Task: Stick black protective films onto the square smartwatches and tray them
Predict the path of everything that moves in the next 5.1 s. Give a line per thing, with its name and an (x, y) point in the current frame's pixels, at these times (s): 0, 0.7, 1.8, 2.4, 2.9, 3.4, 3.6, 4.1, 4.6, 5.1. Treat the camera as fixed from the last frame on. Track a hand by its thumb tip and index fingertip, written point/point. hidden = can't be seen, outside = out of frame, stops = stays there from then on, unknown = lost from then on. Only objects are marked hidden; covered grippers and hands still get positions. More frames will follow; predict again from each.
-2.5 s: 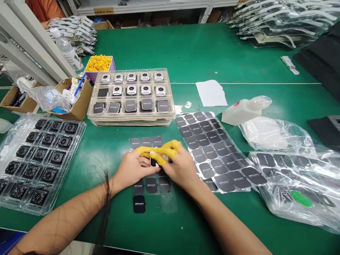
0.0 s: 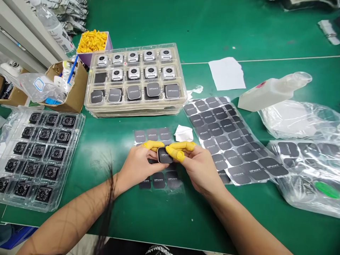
square smartwatch: (164, 155) (164, 155) hidden hidden (98, 76) stops
square smartwatch: (117, 74) (117, 74) (117, 74) (113, 72) (170, 158) (163, 150) (163, 151) (163, 153) (160, 148) (160, 150)
small crumpled white wipe: (184, 133) (184, 133) (184, 133) (184, 133) (184, 133) (184, 133) (186, 128) (162, 155) (183, 134) (183, 134)
black protective film: (166, 155) (164, 155) hidden hidden (98, 75) stops
right hand: (168, 153)/(169, 149) (166, 151)/(168, 147) (157, 164)/(152, 151) (157, 166)/(153, 156) (170, 154)/(166, 147) (172, 190)/(174, 185) (189, 130)/(188, 125) (163, 153)/(161, 151) (176, 177)/(172, 162) (184, 178)/(177, 184)

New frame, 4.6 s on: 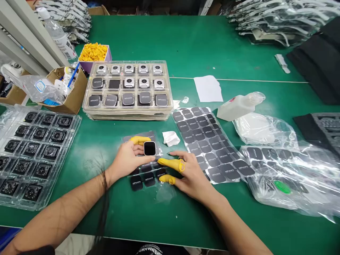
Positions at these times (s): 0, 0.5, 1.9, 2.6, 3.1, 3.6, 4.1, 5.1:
square smartwatch: (150, 148) (149, 150) (151, 151) (168, 220) (168, 222) (167, 225) (158, 170) (155, 161)
small clear sheet of black films: (146, 165) (144, 165) (145, 167) (140, 163) (134, 164) stops
black protective film: (161, 175) hidden (163, 180) (164, 177) (159, 174) (164, 168) (171, 160) (157, 162)
left hand: (156, 160)/(150, 142) (154, 161)/(151, 144) (155, 161)/(149, 142) (160, 222)/(167, 218) (163, 215)/(170, 216) (161, 234)/(167, 219) (161, 185)/(155, 173) (157, 171)/(149, 171)
right hand: (164, 176)/(161, 162) (169, 174)/(162, 180) (166, 179)/(165, 176) (170, 173)/(168, 178) (169, 172)/(161, 172) (164, 174)/(155, 177) (175, 158)/(172, 152) (160, 158)/(159, 155)

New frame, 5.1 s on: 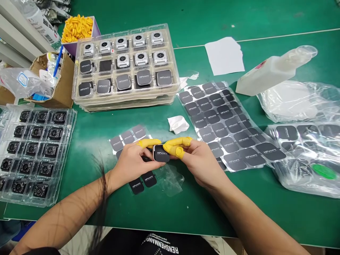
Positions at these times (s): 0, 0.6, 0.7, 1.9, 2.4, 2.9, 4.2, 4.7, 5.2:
square smartwatch: (160, 153) (160, 154) (160, 154) (158, 152) (157, 150) (158, 153) hidden hidden (100, 64)
square smartwatch: (123, 61) (123, 61) (123, 61) (123, 61) (123, 61) (123, 61) (123, 61) (116, 55) (153, 161)
black protective film: (162, 154) (160, 154) (160, 154) (158, 151) (157, 150) (158, 153) hidden hidden (100, 63)
left hand: (162, 163)/(154, 163) (162, 163)/(153, 164) (162, 163)/(153, 164) (161, 162)/(158, 151) (160, 161)/(157, 148) (159, 162)/(158, 158) (116, 71)/(114, 59) (118, 59)/(119, 65) (160, 169)/(153, 152)
right hand: (165, 149)/(164, 145) (164, 150)/(163, 147) (164, 149)/(163, 146) (165, 165)/(159, 146) (166, 150)/(162, 136) (160, 146)/(165, 160) (148, 163)/(143, 161) (164, 160)/(157, 155) (167, 164)/(159, 168)

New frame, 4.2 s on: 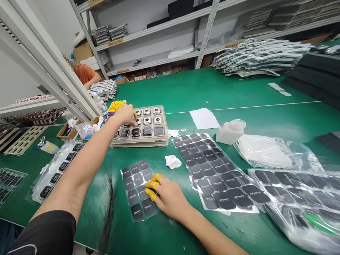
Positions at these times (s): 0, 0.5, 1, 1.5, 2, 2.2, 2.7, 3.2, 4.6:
square smartwatch: (137, 121) (136, 121) (151, 183) (146, 169) (151, 176) (152, 176) (153, 174) (151, 171) (156, 180)
small crumpled white wipe: (173, 161) (173, 161) (173, 161) (173, 161) (150, 175) (157, 178) (160, 164) (179, 164) (179, 164)
black protective film: (149, 208) (149, 208) (149, 208) (149, 208) (149, 208) (149, 208) (149, 208) (149, 208) (157, 180)
left hand: (136, 125)/(135, 119) (136, 123)/(137, 124) (153, 187)/(152, 178) (147, 166)/(148, 163) (155, 185)/(154, 170) (155, 186)/(155, 170) (155, 184)/(154, 171) (155, 182)/(151, 166) (158, 188)/(156, 183)
right hand: (149, 189)/(146, 188) (158, 183)/(153, 178) (159, 185)/(152, 185) (165, 198)/(160, 190) (156, 175)/(154, 174) (153, 174)/(152, 173) (158, 167)/(162, 170) (167, 173)/(168, 167) (155, 176)/(159, 175)

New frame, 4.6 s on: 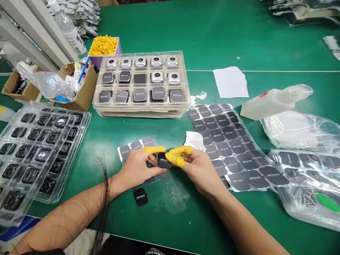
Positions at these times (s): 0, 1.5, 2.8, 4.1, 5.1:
square smartwatch: (163, 160) (159, 155) (146, 138) (139, 79) (139, 79)
square smartwatch: (157, 77) (157, 77) (157, 77) (161, 157) (167, 159)
black protective film: (165, 161) (159, 154) (146, 137) (139, 78) (139, 78)
left hand: (166, 171)/(163, 163) (165, 167)/(160, 149) (160, 151)/(148, 129) (174, 174)/(169, 154) (172, 170)/(166, 165)
right hand: (167, 160)/(168, 155) (167, 164)/(163, 147) (159, 176)/(156, 156) (169, 161)/(164, 148) (177, 160)/(175, 161)

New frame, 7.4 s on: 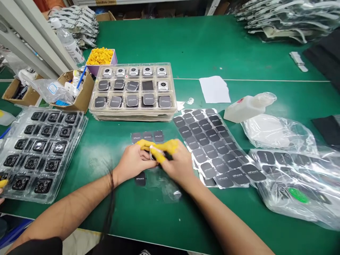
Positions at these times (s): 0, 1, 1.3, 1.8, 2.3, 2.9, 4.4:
square smartwatch: (153, 154) (153, 148) (153, 147) (152, 147) (159, 157) (160, 158) (143, 102)
small crumpled white wipe: (152, 150) (175, 151) stops
small clear sheet of black films: (150, 165) (141, 168) (143, 169) (141, 164) (147, 160) stops
black protective film: (140, 179) (140, 179) (140, 179) (142, 179) (163, 159) (161, 159) (142, 101)
left hand: (159, 165)/(156, 150) (158, 160)/(153, 142) (158, 160)/(153, 142) (158, 160)/(152, 141) (162, 167)/(158, 164) (161, 166)/(160, 164) (151, 112)/(144, 94)
right hand: (161, 150)/(159, 151) (152, 174)/(140, 177) (143, 185)/(140, 175) (151, 179)/(142, 185) (165, 156)/(167, 154) (162, 158)/(164, 154) (152, 165)/(147, 157)

